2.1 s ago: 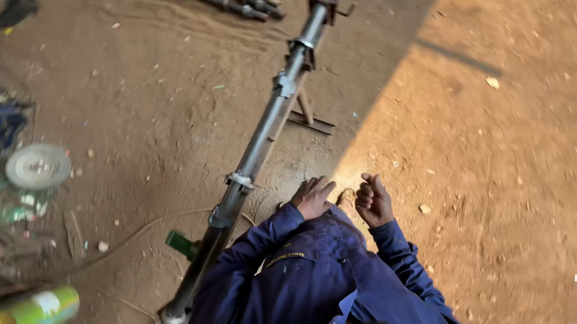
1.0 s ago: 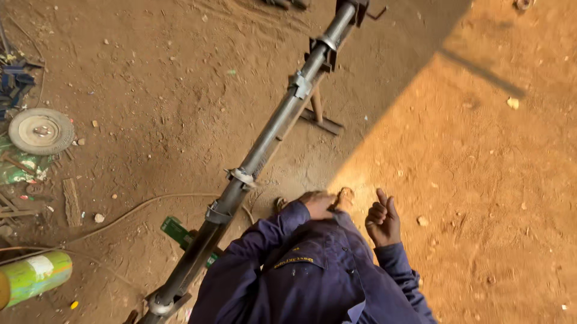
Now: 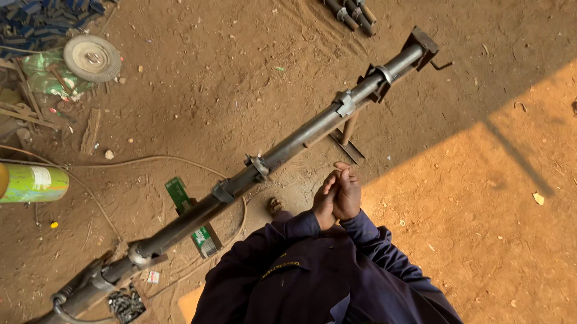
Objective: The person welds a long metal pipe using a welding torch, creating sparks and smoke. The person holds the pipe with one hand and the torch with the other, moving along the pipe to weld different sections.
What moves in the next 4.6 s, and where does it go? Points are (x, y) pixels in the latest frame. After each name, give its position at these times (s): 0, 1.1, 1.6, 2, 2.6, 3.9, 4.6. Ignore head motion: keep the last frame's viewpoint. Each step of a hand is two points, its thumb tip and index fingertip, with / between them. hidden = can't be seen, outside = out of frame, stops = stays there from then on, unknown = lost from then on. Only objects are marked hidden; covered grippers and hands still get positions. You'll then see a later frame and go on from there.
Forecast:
left hand: (335, 183)/(340, 178) (321, 160)/(319, 147) (320, 143)/(322, 139) (321, 153)/(321, 141) (320, 156)/(319, 145) (324, 160)/(322, 149) (322, 148)/(325, 142)
right hand: (347, 171)/(336, 165) (324, 131)/(316, 132) (324, 127)/(314, 123) (324, 125)/(316, 123) (322, 127)/(314, 127) (328, 127)/(317, 123) (329, 129)/(320, 121)

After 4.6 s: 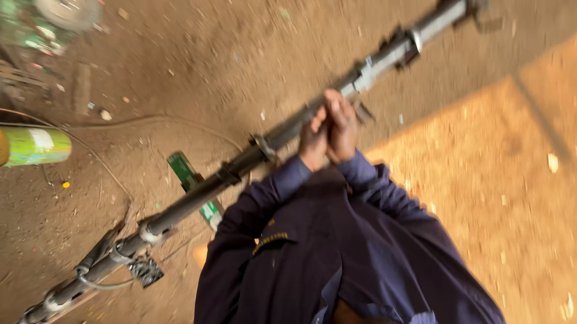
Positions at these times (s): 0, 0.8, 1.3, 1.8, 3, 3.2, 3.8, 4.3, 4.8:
left hand: (327, 118)/(332, 111) (350, 117)/(333, 82) (345, 120)/(362, 98) (337, 126)/(334, 119) (396, 126)/(396, 71) (404, 143)/(414, 88) (397, 139)/(411, 87) (406, 128)/(409, 77) (406, 127)/(414, 80)
right hand: (337, 103)/(327, 93) (375, 95)/(337, 79) (342, 106)/(332, 106) (388, 98)/(350, 86) (393, 100)/(356, 78) (403, 110)/(355, 81) (395, 105)/(354, 82) (384, 98)/(355, 77) (396, 101)/(355, 81)

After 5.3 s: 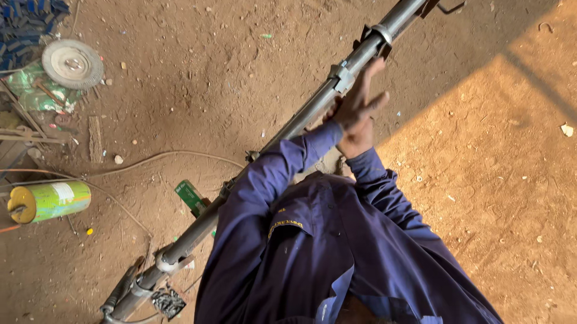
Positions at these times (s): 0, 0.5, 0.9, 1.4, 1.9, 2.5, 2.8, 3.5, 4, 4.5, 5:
left hand: (387, 99)/(383, 57) (359, 176)/(361, 115) (365, 169)/(370, 118) (335, 131)/(338, 132) (312, 129)/(307, 135) (373, 132)/(367, 80) (380, 133)/(376, 82) (357, 173)/(360, 119) (349, 146)/(352, 125) (331, 158)/(331, 154) (319, 181)/(320, 177)
right hand: (364, 96)/(339, 100) (388, 102)/(356, 84) (387, 101)/(353, 92) (391, 103)/(361, 95) (390, 111)/(354, 92) (366, 112)/(324, 99) (375, 113)/(331, 95) (381, 104)/(350, 96) (374, 107)/(342, 99) (346, 120)/(316, 117) (340, 151)/(317, 144)

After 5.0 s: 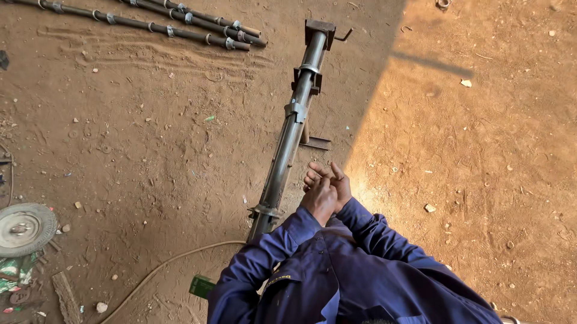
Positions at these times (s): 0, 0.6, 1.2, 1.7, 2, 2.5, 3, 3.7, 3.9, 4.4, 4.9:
left hand: (329, 197)/(327, 193) (340, 167)/(338, 157) (345, 136)/(345, 127) (341, 142)/(333, 137) (338, 164)/(333, 159) (340, 167)/(335, 161) (338, 164)/(335, 167) (340, 150)/(340, 152) (350, 143)/(353, 144) (353, 152)/(351, 153) (343, 164)/(342, 162)
right hand: (332, 162)/(311, 166) (337, 136)/(314, 142) (341, 112)/(319, 124) (332, 118)/(306, 128) (329, 125)/(306, 136) (332, 128)/(308, 137) (337, 131)/(311, 141) (337, 135)/(317, 145) (341, 133)/(322, 144) (346, 135)/(327, 144) (407, 87)/(408, 96)

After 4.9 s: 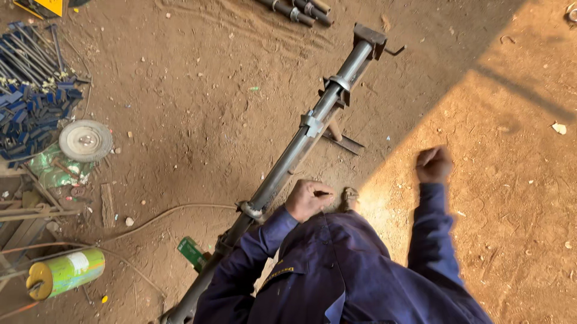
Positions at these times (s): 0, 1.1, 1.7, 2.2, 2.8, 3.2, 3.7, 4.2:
left hand: (331, 197)/(333, 194) (421, 280)/(447, 282) (441, 309)/(425, 291) outside/(367, 323) outside (276, 206)/(281, 189) (281, 205)/(266, 181) (316, 212)/(311, 200)
right hand: (441, 133)/(437, 145) (389, 186)/(387, 191) (380, 191)/(378, 194) (358, 198)/(359, 199) (347, 208)/(349, 209) (337, 216)/(338, 217) (340, 225)/(343, 226) (353, 206)/(353, 207)

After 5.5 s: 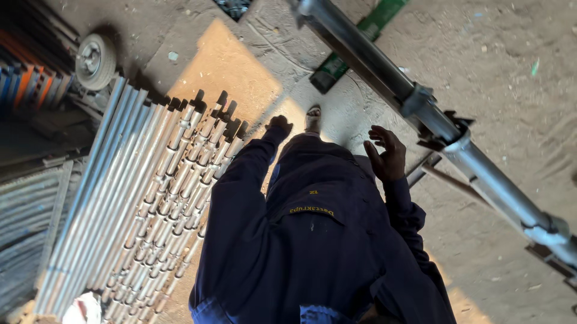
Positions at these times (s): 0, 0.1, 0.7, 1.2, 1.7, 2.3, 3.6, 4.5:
left hand: (298, 124)/(287, 122) (282, 120)/(273, 120) (288, 138)/(283, 140) (249, 123)/(245, 124) (202, 104)/(198, 105) (196, 73)/(192, 75) outside outside
right hand: (364, 139)/(371, 123) (353, 131)/(359, 115) (320, 110)/(320, 96) (283, 85)/(286, 72) (233, 75)/(240, 64) outside outside (158, 23)/(178, 18)

